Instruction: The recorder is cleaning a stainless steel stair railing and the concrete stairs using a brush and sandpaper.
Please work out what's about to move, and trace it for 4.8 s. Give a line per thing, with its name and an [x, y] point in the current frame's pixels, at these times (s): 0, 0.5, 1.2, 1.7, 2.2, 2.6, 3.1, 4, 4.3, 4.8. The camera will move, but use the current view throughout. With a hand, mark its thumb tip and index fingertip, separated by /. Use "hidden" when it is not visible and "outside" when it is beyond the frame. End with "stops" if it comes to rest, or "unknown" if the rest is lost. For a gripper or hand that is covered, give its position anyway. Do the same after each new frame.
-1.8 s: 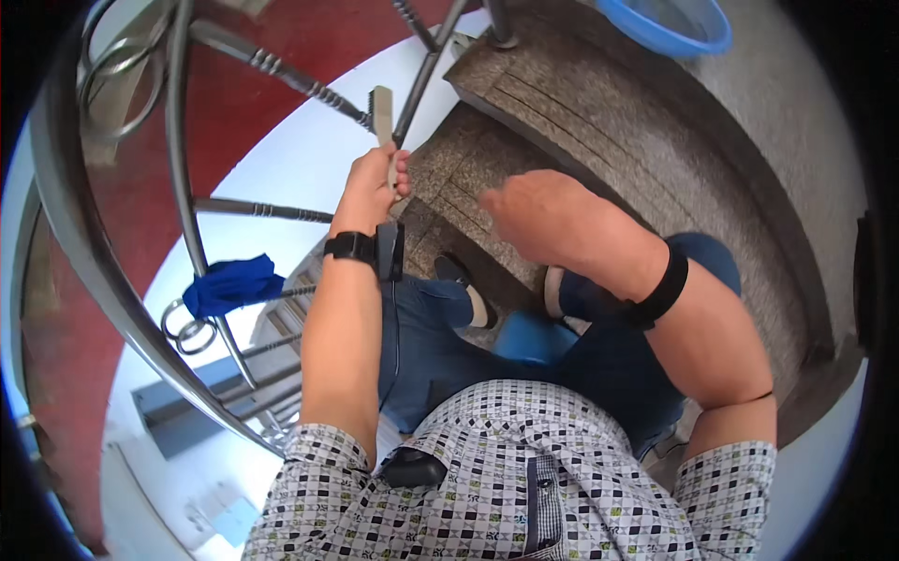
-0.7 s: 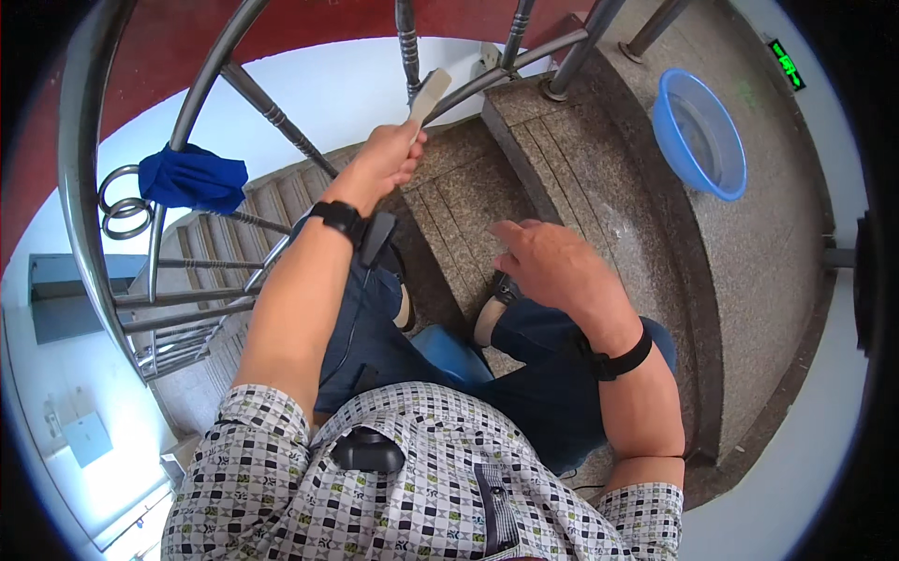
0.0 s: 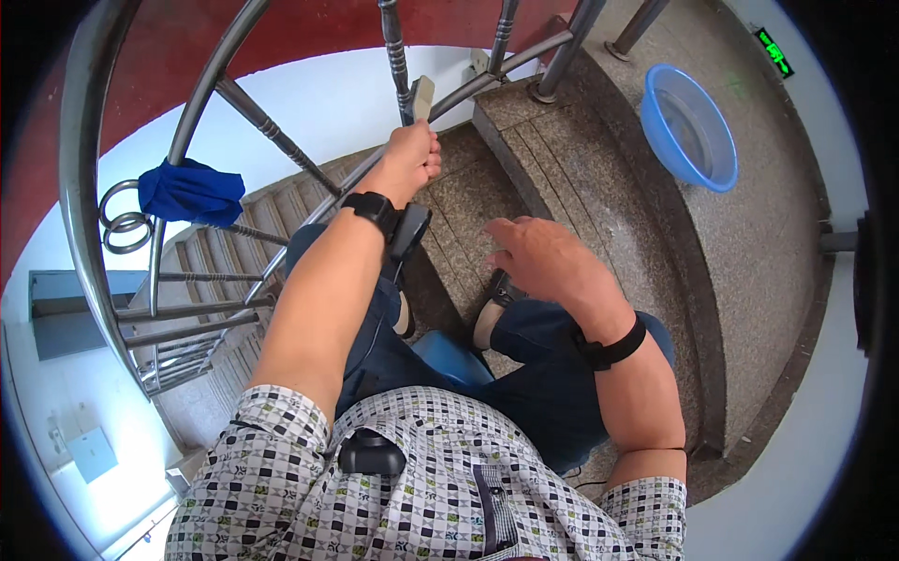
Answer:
beige scrub brush: [420, 112] [413, 132] [392, 139] [404, 117] [384, 125] [401, 112] [388, 122] [387, 118] [395, 110] [390, 118]
left hand: [428, 122]/[434, 137] [410, 145]/[418, 162] [378, 155]/[379, 172] [395, 128]/[397, 147] [367, 140]/[371, 158] [386, 125]/[389, 144] [368, 135]/[373, 154] [367, 131]/[369, 148] [376, 122]/[377, 140] [374, 135]/[383, 154]

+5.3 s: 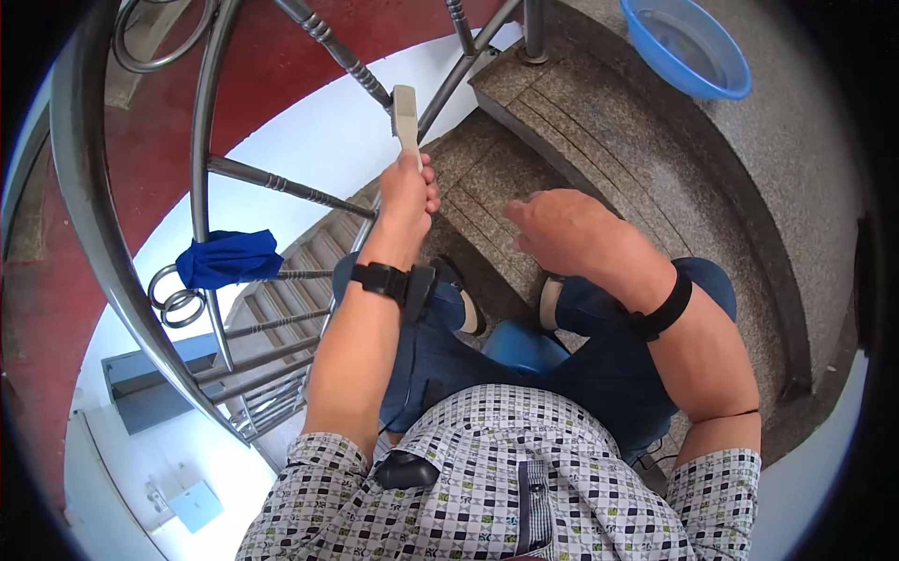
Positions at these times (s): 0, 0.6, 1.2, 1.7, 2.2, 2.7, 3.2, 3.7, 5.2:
beige scrub brush: [407, 132] [407, 106] [407, 106] [400, 131] [407, 121] [384, 163] [403, 153] [391, 140] [386, 135]
left hand: [409, 150]/[428, 162] [418, 111]/[431, 117] [418, 116]/[433, 125] [396, 152]/[411, 160] [391, 140]/[397, 150] [394, 177]/[400, 199] [400, 153]/[418, 174] [388, 137]/[408, 156] [382, 128]/[404, 144]

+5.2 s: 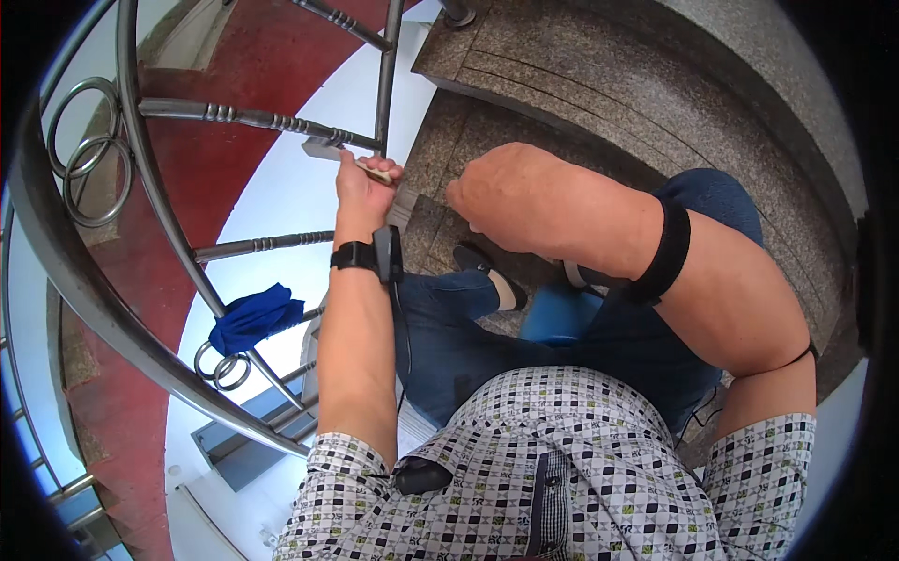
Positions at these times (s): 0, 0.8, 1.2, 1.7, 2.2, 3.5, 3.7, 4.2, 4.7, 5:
beige scrub brush: [347, 158] [360, 159] [368, 156] [381, 160] [343, 159] [363, 179] [372, 153] [358, 174] [362, 149] [353, 176]
left hand: [342, 153]/[366, 160] [358, 152]/[382, 158] [367, 151]/[392, 155] [384, 154]/[409, 159] [341, 153]/[362, 158] [361, 203]/[360, 214] [368, 175]/[368, 187] [355, 200]/[361, 213] [362, 172]/[372, 186] [352, 198]/[363, 213]

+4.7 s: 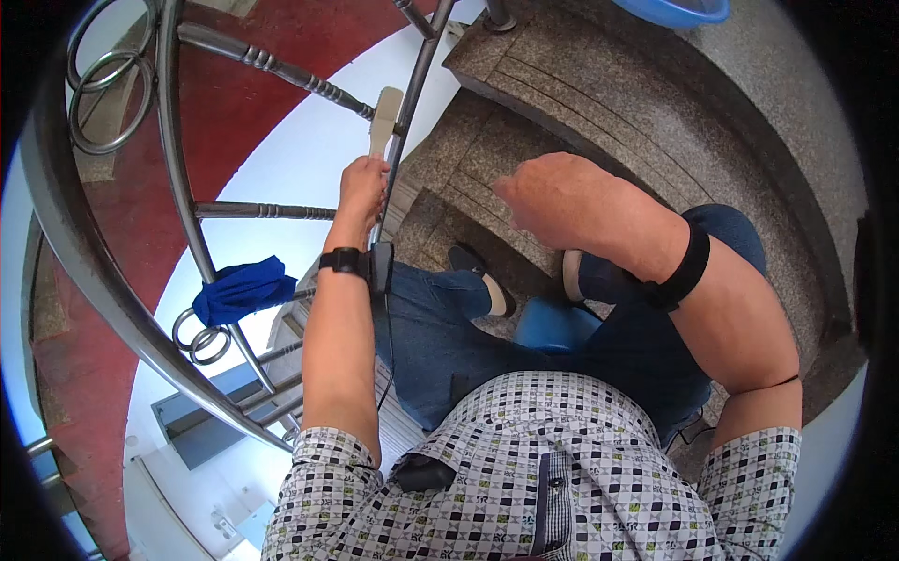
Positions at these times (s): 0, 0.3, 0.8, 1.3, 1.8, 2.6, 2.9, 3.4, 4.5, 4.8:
beige scrub brush: [381, 133] [367, 159] [387, 131] [356, 173] [381, 154] [374, 156] [372, 138] [365, 148] [360, 140] [376, 122]
left hand: [377, 156]/[384, 172] [363, 181]/[371, 198] [388, 151]/[397, 166] [359, 196]/[370, 211] [379, 178]/[389, 192] [378, 181]/[387, 194] [371, 161]/[381, 176] [359, 171]/[368, 187] [351, 161]/[358, 177] [364, 146]/[370, 162]

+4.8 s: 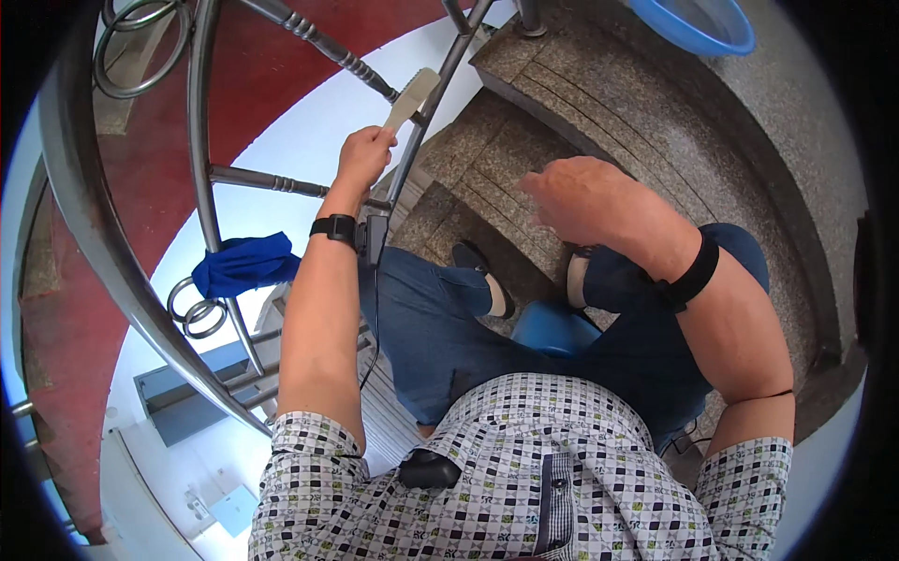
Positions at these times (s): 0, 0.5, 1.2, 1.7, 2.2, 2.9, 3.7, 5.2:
beige scrub brush: [403, 108] [384, 122] [394, 133] [414, 111] [404, 144] [415, 166] [432, 184] [415, 145]
left hand: [389, 130]/[393, 147] [375, 146]/[380, 161] [390, 156]/[401, 172] [414, 134]/[422, 153] [411, 145]/[424, 164] [417, 165]/[429, 176] [440, 192]/[450, 210] [423, 152]/[436, 171]

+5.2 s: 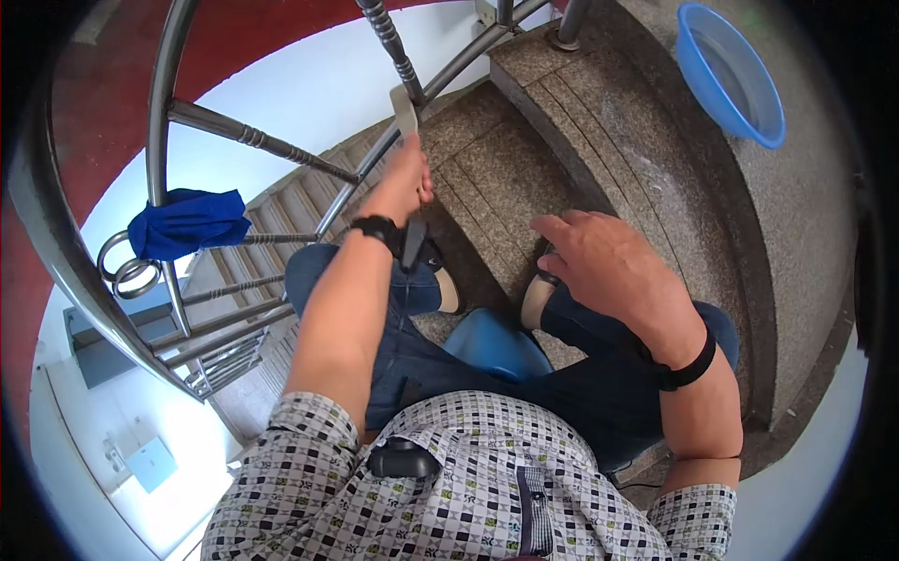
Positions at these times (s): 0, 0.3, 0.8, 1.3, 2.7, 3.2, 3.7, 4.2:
left hand: [413, 133]/[421, 157] [408, 130]/[411, 158] [408, 119]/[410, 144] [405, 146]/[414, 171] [413, 128]/[421, 154] [410, 147]/[413, 177] [407, 121]/[407, 148] [403, 142]/[408, 167]

